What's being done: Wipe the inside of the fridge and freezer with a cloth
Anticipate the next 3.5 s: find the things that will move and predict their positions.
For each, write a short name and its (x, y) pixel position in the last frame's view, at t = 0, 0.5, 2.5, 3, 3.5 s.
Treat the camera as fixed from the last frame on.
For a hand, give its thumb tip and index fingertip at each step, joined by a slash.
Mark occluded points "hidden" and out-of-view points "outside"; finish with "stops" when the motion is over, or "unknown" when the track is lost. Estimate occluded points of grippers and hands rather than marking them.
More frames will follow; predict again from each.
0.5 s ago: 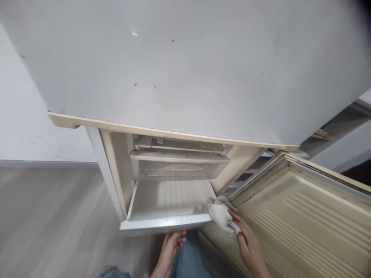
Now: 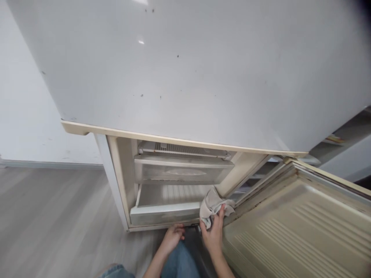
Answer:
white cloth: (213, 206) (209, 199) (135, 205) (186, 206) (207, 217)
clear freezer drawer with white rim: (172, 205) (171, 200) (173, 190) stops
left hand: (182, 233)/(185, 226) (168, 207)/(171, 210) unknown
right hand: (204, 218)/(209, 210) (201, 208)/(215, 199) (141, 211)/(137, 206) (193, 211)/(185, 206) (208, 219)/(207, 218)

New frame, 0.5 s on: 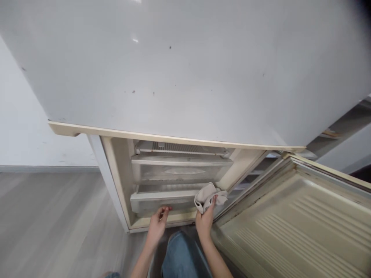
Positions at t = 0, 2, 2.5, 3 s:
white cloth: (209, 197) (135, 206) (186, 205) (207, 214)
clear freezer drawer with white rim: (171, 199) (173, 189) stops
right hand: (201, 206)/(215, 197) (141, 212)/(137, 207) (194, 210)/(185, 205) (209, 216)/(208, 215)

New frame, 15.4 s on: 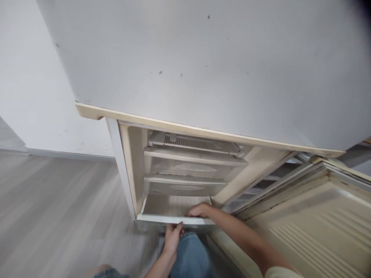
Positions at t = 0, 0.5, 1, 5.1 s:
white cloth: hidden hidden (197, 209) (179, 205)
clear freezer drawer with white rim: (177, 214) (176, 215) (177, 214) (177, 203)
left hand: (182, 221)/(179, 222) (184, 220)/(179, 221) (182, 222)/(178, 222) (176, 252)/(176, 245)

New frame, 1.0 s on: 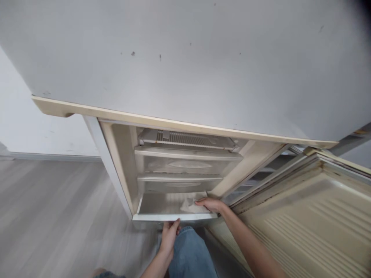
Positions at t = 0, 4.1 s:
white cloth: (193, 205) (176, 203)
clear freezer drawer with white rim: (174, 212) (174, 201)
left hand: (179, 219)/(175, 220) (174, 249)/(173, 242)
right hand: (194, 202)/(195, 209) (185, 197)/(179, 199)

